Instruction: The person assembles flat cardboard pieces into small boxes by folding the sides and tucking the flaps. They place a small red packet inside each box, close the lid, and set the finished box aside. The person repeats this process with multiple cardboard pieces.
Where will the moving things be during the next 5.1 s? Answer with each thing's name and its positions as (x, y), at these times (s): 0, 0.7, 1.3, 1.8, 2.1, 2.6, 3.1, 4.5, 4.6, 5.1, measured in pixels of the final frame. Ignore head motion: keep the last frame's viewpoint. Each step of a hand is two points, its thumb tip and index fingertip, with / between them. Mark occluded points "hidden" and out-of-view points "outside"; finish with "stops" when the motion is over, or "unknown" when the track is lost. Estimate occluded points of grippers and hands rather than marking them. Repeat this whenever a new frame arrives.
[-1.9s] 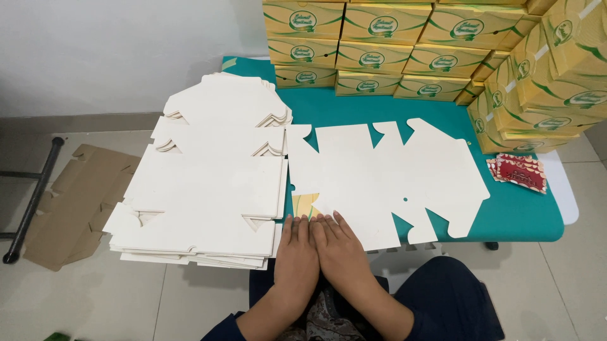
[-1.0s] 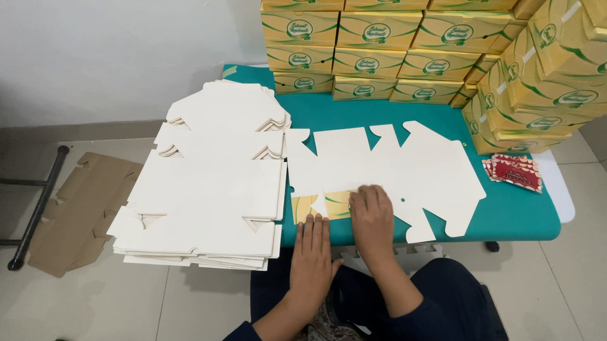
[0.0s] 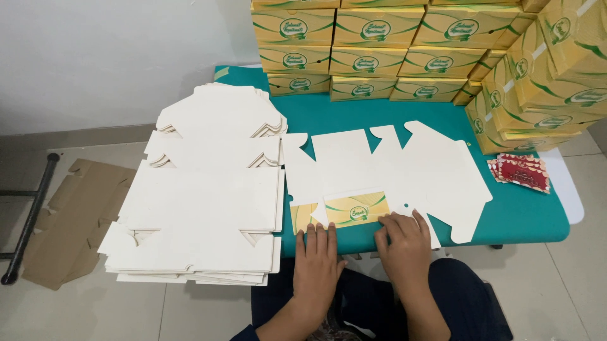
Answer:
left hand: (346, 262)/(332, 223) (348, 261)/(331, 223) (347, 261)/(332, 223) (358, 269)/(336, 225) (390, 278)/(383, 228) (389, 268)/(384, 225) (389, 268)/(385, 225) (419, 251)/(418, 221) (415, 252)/(419, 221) (413, 250)/(418, 221)
right hand: (386, 224)/(379, 218) (385, 225)/(380, 217) (378, 257)/(381, 219) (420, 246)/(418, 224) (408, 224)/(413, 211) (411, 239)/(408, 234) (413, 252)/(414, 235) (425, 227)/(428, 229) (430, 226)/(432, 230) (425, 226)/(428, 229)

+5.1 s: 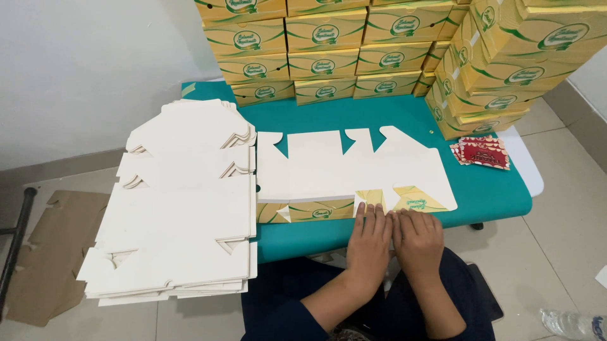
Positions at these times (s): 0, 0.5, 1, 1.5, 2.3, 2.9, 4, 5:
yellow and white cardboard snack box: (355, 177) (358, 187) (378, 198) (350, 195) (343, 194) (351, 199) (370, 200) (362, 190)
left hand: (389, 239)/(390, 211) (385, 275)/(391, 232) (379, 261)/(371, 250) (326, 277)/(324, 267) (308, 282)/(308, 281) (294, 281)/(294, 278) (312, 258)/(275, 224) (314, 260)/(294, 223)
right hand: (393, 214)/(397, 216) (469, 212)/(456, 188) (462, 279)/(453, 267) (352, 280)/(343, 258) (381, 280)/(370, 271) (397, 257)/(407, 233) (312, 227)/(309, 207) (314, 228)/(309, 222)

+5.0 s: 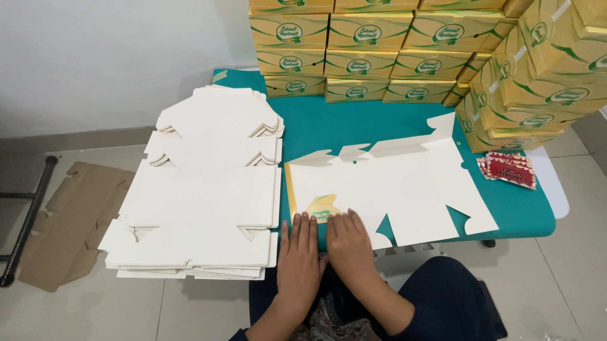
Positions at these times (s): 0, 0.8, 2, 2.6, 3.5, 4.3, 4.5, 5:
left hand: (330, 256)/(315, 217) (350, 251)/(348, 215) (354, 255)/(348, 218) (379, 270)/(374, 225) (391, 252)/(385, 219) (388, 260)/(386, 218) stops
right hand: (335, 223)/(330, 217) (348, 249)/(345, 222) (369, 224)/(366, 221) (378, 250)/(373, 228) (390, 220)/(392, 218) (488, 252)/(481, 222) (481, 243)/(479, 224) (461, 206)/(473, 200)

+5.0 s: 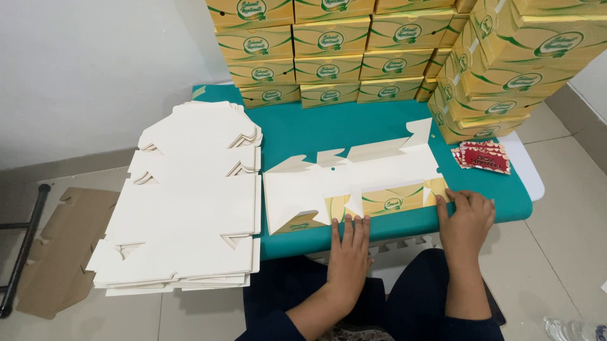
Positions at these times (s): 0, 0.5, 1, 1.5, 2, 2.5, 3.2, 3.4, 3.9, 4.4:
yellow and white cardboard snack box: (360, 185) (359, 187) (357, 184) (352, 185) (351, 185) (344, 178) (356, 161) (355, 164) (344, 157) (382, 158)
left hand: (373, 259)/(369, 217) (386, 239)/(368, 194) (394, 204)/(394, 199) (389, 219)/(396, 201) (346, 224)/(351, 217) (380, 212)/(384, 206) (353, 204)/(357, 206) (342, 203)/(354, 188) (362, 223)/(354, 189) (341, 207)/(343, 200)
right hand: (440, 198)/(451, 191) (440, 209)/(446, 202) (430, 198)/(430, 191) (407, 203)/(399, 196) (403, 203)/(397, 195) (389, 210)/(383, 204) (426, 193)/(415, 179) (403, 213)/(397, 202) (377, 193)/(367, 172) (379, 198)/(377, 193)

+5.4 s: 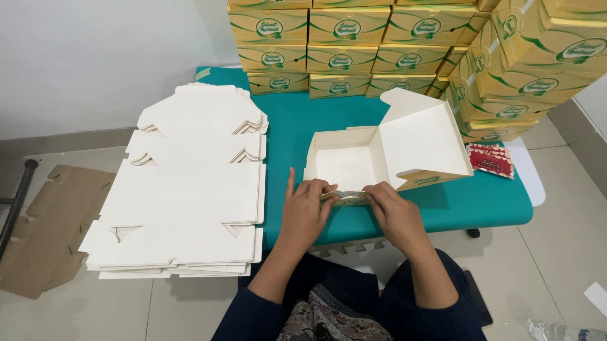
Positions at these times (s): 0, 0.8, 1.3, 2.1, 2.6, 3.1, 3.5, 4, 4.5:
yellow and white cardboard snack box: (383, 153) (373, 149) (367, 157) (368, 159) (363, 159) (366, 160) (376, 183) (376, 195) (376, 189)
small red packet: (490, 163) (490, 163) (492, 161) (383, 192) (353, 194) (363, 200) stops
left hand: (338, 197)/(329, 193) (345, 193)/(342, 181) (344, 213)/(333, 179) (342, 219)/(336, 182) (339, 222)/(324, 180) (303, 147)/(319, 138) (328, 169)/(318, 158) (334, 186)/(327, 168) (339, 177)/(329, 177)
right hand: (371, 199)/(363, 195) (371, 188)/(368, 195) (475, 177)/(485, 153) (403, 185)/(389, 186) (370, 186)/(363, 184) (426, 114)/(408, 111) (414, 180)/(413, 143) (411, 192)/(408, 151) (410, 196)/(407, 156)

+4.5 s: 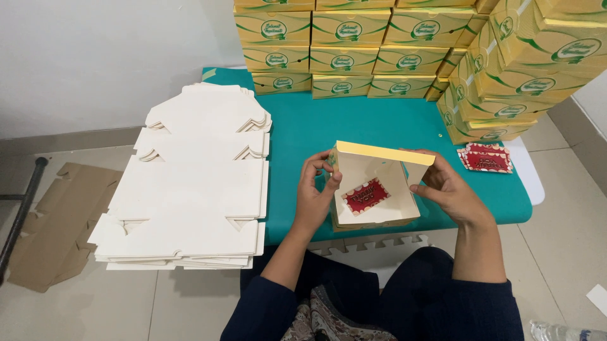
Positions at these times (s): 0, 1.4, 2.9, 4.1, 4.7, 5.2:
yellow and white cardboard snack box: (377, 185) (375, 189) (370, 188) (368, 184) (468, 112) (405, 115)
left hand: (341, 173)/(331, 173) (330, 175)/(329, 173) (322, 206)/(329, 178) (334, 208)/(335, 205) (339, 215)/(339, 207) (349, 217)/(339, 196)
right hand: (410, 193)/(408, 153) (413, 197)/(409, 159) (427, 203)/(419, 174) (402, 216)/(402, 210) (526, 166)/(545, 160) (441, 139)/(446, 133)

